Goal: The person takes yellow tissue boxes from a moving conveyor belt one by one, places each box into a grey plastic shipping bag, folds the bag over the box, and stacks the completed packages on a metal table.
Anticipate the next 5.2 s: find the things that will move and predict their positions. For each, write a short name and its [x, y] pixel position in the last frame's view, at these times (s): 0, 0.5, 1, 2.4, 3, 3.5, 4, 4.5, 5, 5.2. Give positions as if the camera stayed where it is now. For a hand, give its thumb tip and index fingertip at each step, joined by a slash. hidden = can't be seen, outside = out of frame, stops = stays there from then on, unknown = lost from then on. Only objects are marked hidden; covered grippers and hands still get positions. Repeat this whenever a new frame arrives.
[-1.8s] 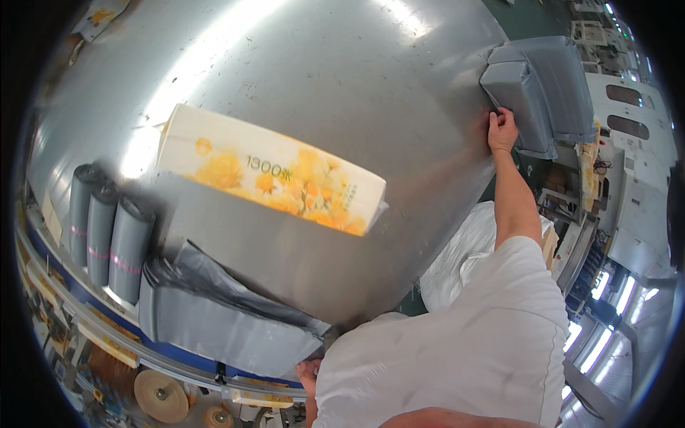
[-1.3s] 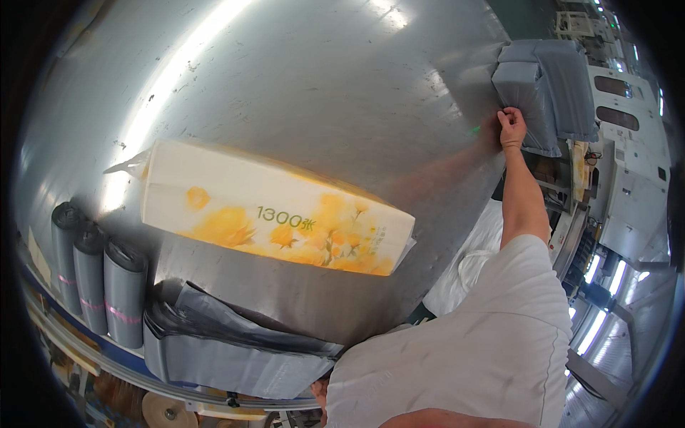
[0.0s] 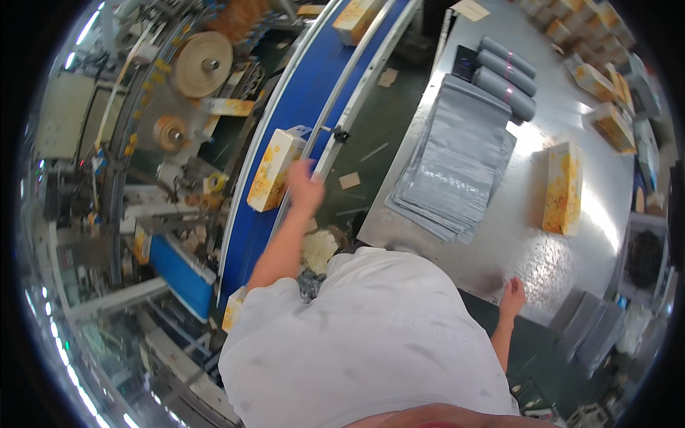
yellow tissue box: [275, 169] [303, 115] [457, 207] [441, 209] hidden hidden hidden hidden hidden hidden
grey plastic shipping bag: [455, 155] [455, 155] [455, 155] [460, 121] [437, 200] [463, 167] [459, 179] [465, 170] [465, 158] [478, 156]
left hand: [317, 175]/[312, 162] [297, 140]/[282, 117] [411, 216]/[413, 188] [425, 163]/[425, 164] [377, 242]/[378, 239] [395, 221]/[390, 222] [394, 231]/[392, 231] [401, 216]/[410, 215] [419, 173]/[409, 177] [440, 194]/[435, 169]
right hand: [509, 283]/[514, 277] [451, 271]/[454, 264] [457, 204]/[484, 189] [468, 189]/[469, 194] [429, 278]/[432, 279] [420, 228]/[423, 220] [428, 273]/[431, 274] [459, 248]/[451, 240] [468, 202]/[471, 203] [458, 191]/[474, 190]

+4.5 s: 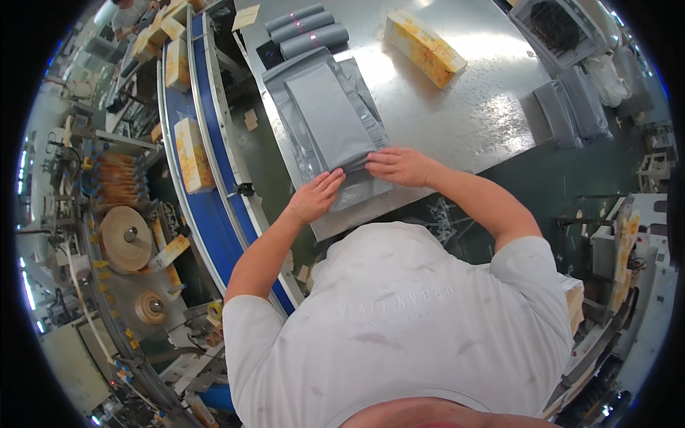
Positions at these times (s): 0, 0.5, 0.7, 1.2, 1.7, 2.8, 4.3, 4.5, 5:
yellow tissue box: hidden hidden hidden hidden [278, 297] [200, 205] [371, 143] [362, 149] hidden
grey plastic shipping bag: [330, 118] [329, 111] [336, 99] [496, 125] [552, 116] stops
grey plastic shipping bag: hidden hidden hidden [321, 113] [321, 113] [321, 113] [298, 96] [302, 94] [333, 122]
left hand: [329, 196]/[334, 188] [312, 156]/[309, 166] [339, 152]/[320, 141] [360, 199]/[358, 189] [358, 218]/[356, 209] [214, 224]/[196, 222] [340, 160]/[330, 146] [309, 147]/[302, 143] [334, 191]/[330, 193]
right hand: [391, 170]/[380, 172] [366, 136]/[371, 134] [349, 137]/[363, 123] [506, 163]/[518, 147] [532, 134]/[545, 123] [398, 181]/[397, 167] [361, 116]/[359, 114] [356, 123]/[357, 124] [395, 180]/[396, 182]

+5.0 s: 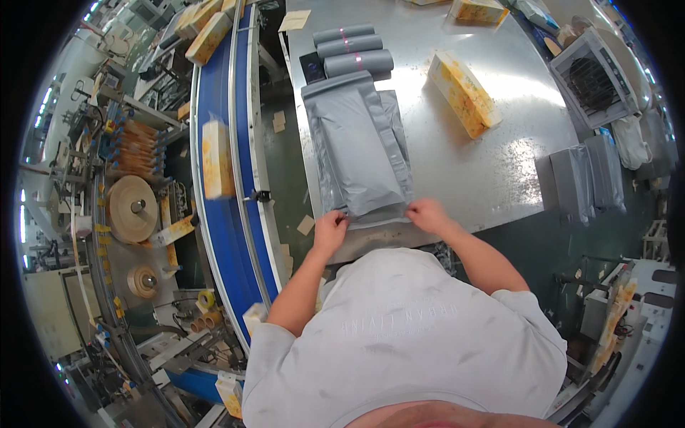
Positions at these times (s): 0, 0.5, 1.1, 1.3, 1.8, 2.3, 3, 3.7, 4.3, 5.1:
yellow tissue box: hidden hidden hidden hidden hidden hidden hidden [253, 309] [314, 193] [382, 206]
grey plastic shipping bag: [360, 152] [354, 153] [355, 161] [353, 156] [354, 136] [378, 154] [556, 181] stops
grey plastic shipping bag: hidden hidden hidden hidden hidden hidden [350, 143] [350, 143] [350, 143] [353, 109]
left hand: [348, 220]/[343, 220] [346, 231]/[345, 229] [339, 242]/[339, 231] [341, 230]/[351, 222] [333, 187]/[328, 196] [372, 218]/[364, 195] [372, 244]/[371, 235] [260, 316]/[239, 314] [308, 204]/[287, 178] [367, 167]/[356, 152]
right hand: [408, 220]/[408, 222] [347, 234]/[346, 228] [478, 276]/[478, 269] [416, 217]/[398, 210] [392, 175]/[392, 180] [397, 187]/[403, 176] [557, 201]/[569, 196] [422, 229]/[418, 216] [363, 197]/[367, 170] [390, 161]/[377, 141]

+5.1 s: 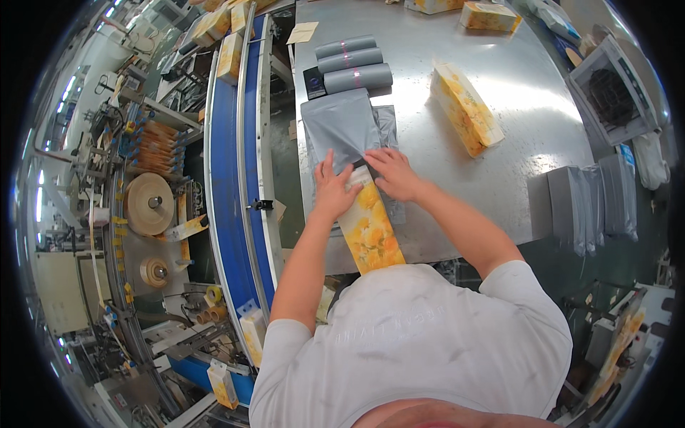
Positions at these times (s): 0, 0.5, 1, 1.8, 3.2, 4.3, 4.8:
yellow tissue box: hidden hidden hidden hidden hidden [236, 265] [222, 209]
grey plastic shipping bag: [341, 128] [327, 143] [358, 204] [351, 172] [362, 164] [550, 202] [550, 202]
left hand: [358, 185]/[347, 170] [329, 190]/[322, 188] [346, 264]/[344, 263] [332, 248]/[333, 246] [364, 221]/[353, 198] [258, 281]/[248, 273] [232, 224]/[214, 219]
right hand: [380, 181]/[367, 160] [378, 173]/[379, 169] [400, 266]/[403, 265] [355, 258]/[359, 256] [379, 197]/[391, 186] [416, 244]/[421, 224] [422, 251]/[427, 241]

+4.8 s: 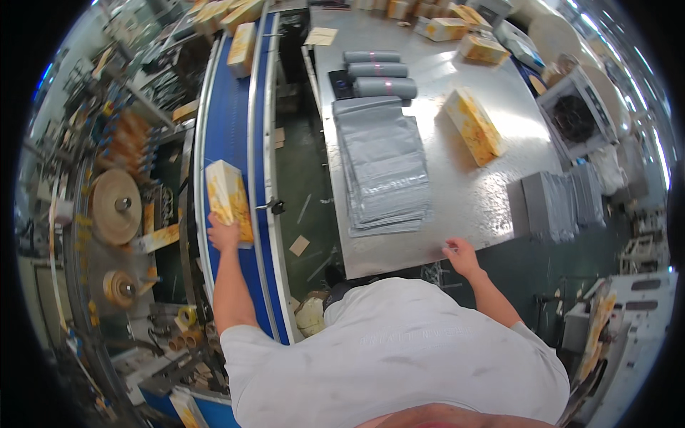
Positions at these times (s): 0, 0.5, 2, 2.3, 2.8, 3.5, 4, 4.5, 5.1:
yellow tissue box: [229, 202] [412, 207] [402, 229] hidden hidden hidden hidden hidden hidden
grey plastic shipping bag: [382, 160] [382, 160] [394, 158] [395, 181] [398, 172] [397, 178] [393, 160] [421, 187] [528, 209]
left hand: [236, 222]/[213, 214] [387, 230]/[371, 206] [373, 218]/[369, 217] [369, 247]/[364, 248] [372, 248]/[371, 246] [374, 247]/[387, 242] [363, 201]/[357, 209] [413, 243]/[410, 223] [402, 244]/[402, 237]
right hand: [445, 250]/[448, 242] [412, 209]/[422, 187] [421, 219]/[421, 218] [426, 241]/[426, 242] [379, 246]/[378, 239] [453, 249]/[445, 234] [422, 200]/[420, 201] [440, 217]/[442, 209] [507, 220]/[516, 210]

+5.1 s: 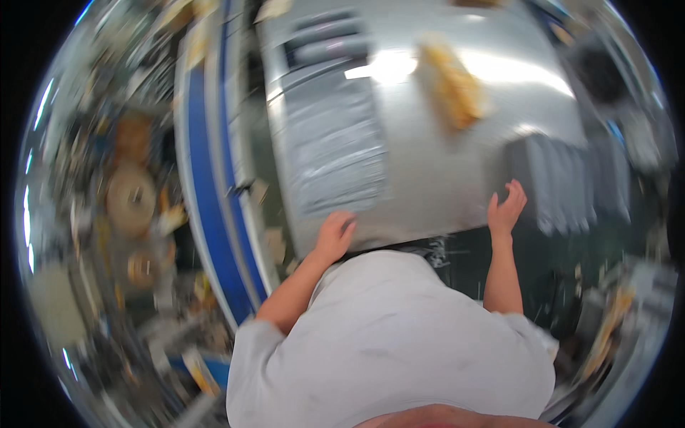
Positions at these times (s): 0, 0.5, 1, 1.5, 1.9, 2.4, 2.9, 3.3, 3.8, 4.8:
yellow tissue box: hidden [241, 314] [198, 230] [349, 195] [355, 200] [362, 194] hidden hidden hidden hidden
grey plastic shipping bag: [335, 139] [335, 139] [335, 139] [335, 139] [326, 102] [317, 114] [351, 177] [337, 145] [343, 158] [344, 162]
left hand: [352, 224]/[353, 216] [240, 286]/[223, 286] [200, 231]/[171, 224] [325, 163]/[303, 148] [338, 163]/[336, 150] [340, 184]/[331, 162] [331, 249]/[330, 247] [324, 223]/[319, 222] [327, 234]/[328, 230] [315, 227]/[313, 199]
right hand: [495, 195]/[507, 183] [426, 208]/[426, 195] [387, 200]/[390, 187] [364, 190]/[364, 167] [367, 145]/[353, 128] [374, 146]/[374, 145] [393, 242]/[397, 239] [348, 234]/[349, 227] [343, 241]/[346, 239] [480, 281]/[483, 275]

